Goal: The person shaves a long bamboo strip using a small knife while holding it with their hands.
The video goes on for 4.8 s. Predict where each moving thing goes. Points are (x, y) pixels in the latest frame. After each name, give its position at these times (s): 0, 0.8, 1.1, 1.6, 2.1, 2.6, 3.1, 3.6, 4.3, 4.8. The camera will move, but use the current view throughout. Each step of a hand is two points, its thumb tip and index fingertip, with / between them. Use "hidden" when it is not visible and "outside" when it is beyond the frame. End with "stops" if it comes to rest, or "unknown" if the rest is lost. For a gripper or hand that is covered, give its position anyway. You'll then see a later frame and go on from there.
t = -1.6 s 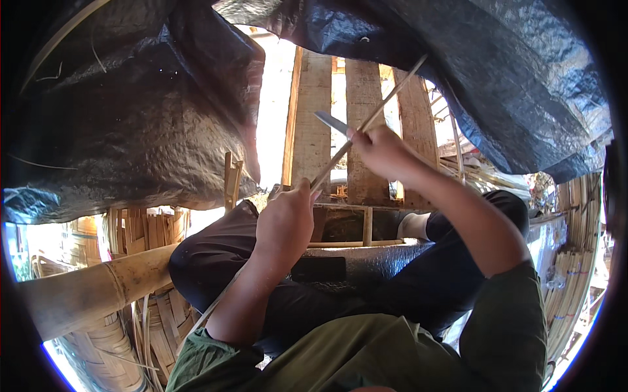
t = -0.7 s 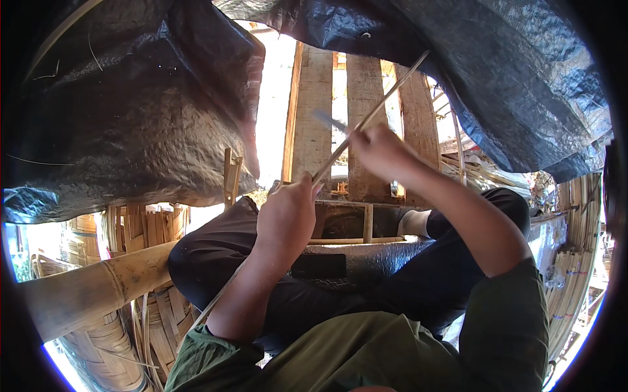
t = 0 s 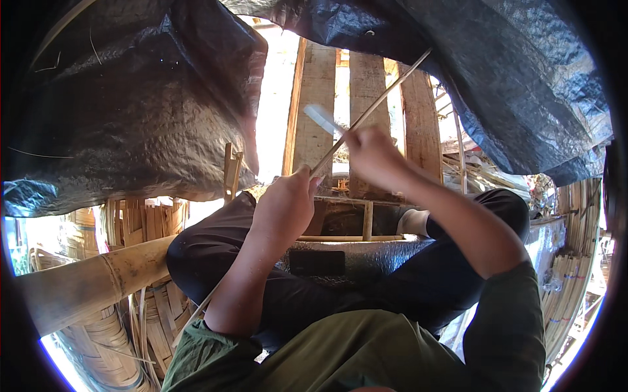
small knife: (334, 128) (342, 122) (340, 122) (358, 94) (330, 131) (347, 106) (335, 116) (329, 131) (328, 124) (350, 107)
right hand: (341, 140)/(353, 164) (348, 122)/(358, 145) (349, 124)/(363, 148) (356, 104)/(366, 132) (341, 127)/(356, 153) (351, 115)/(365, 143) (345, 118)/(359, 148) (342, 130)/(356, 154) (345, 123)/(358, 148) (358, 110)/(366, 136)

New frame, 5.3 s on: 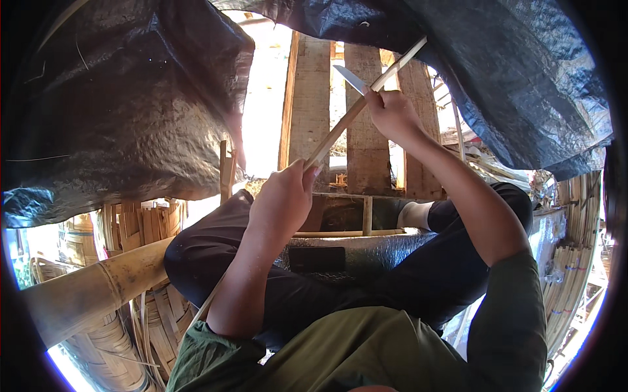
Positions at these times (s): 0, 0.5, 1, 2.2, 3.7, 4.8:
small knife: (360, 86) (328, 118) (348, 97) (354, 96) (349, 103) (371, 90)
right hand: (351, 102)/(364, 133) (345, 118)/(358, 143) (349, 111)/(364, 137) (352, 110)/(368, 138) (350, 116)/(364, 144) (364, 98)/(380, 128)

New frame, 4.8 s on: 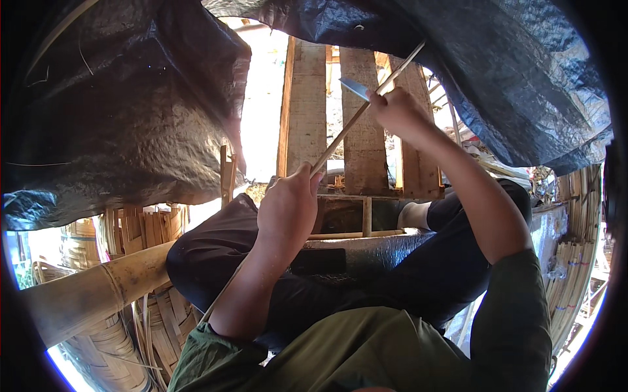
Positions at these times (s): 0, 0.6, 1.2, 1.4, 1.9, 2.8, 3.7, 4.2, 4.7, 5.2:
small knife: (364, 92) (366, 93) (369, 88) (360, 97) (344, 106) (344, 103) (380, 75) (381, 72) (380, 74) (373, 86)
right hand: (358, 100)/(374, 128) (367, 102)/(382, 133) (365, 93)/(381, 122) (363, 96)/(380, 124) (357, 99)/(382, 127) (354, 95)/(380, 124) (378, 79)/(394, 108) (380, 86)/(396, 113) (379, 77)/(393, 104) (382, 83)/(392, 110)

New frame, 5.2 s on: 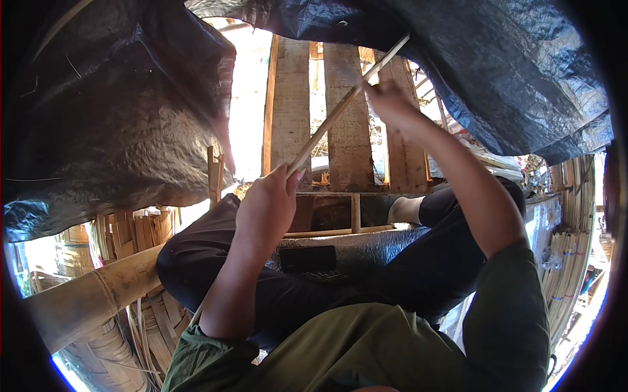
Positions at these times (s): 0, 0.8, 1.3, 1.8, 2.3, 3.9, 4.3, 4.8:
small knife: (356, 80) (356, 81) (350, 84) (355, 81) (340, 96) (363, 70) (321, 125) (345, 99)
right hand: (364, 78)/(375, 104) (360, 79)/(375, 108) (358, 80)/(372, 111) (365, 76)/(381, 106) (355, 86)/(365, 120) (368, 77)/(370, 108) (343, 110)/(351, 134) (358, 96)/(366, 121)

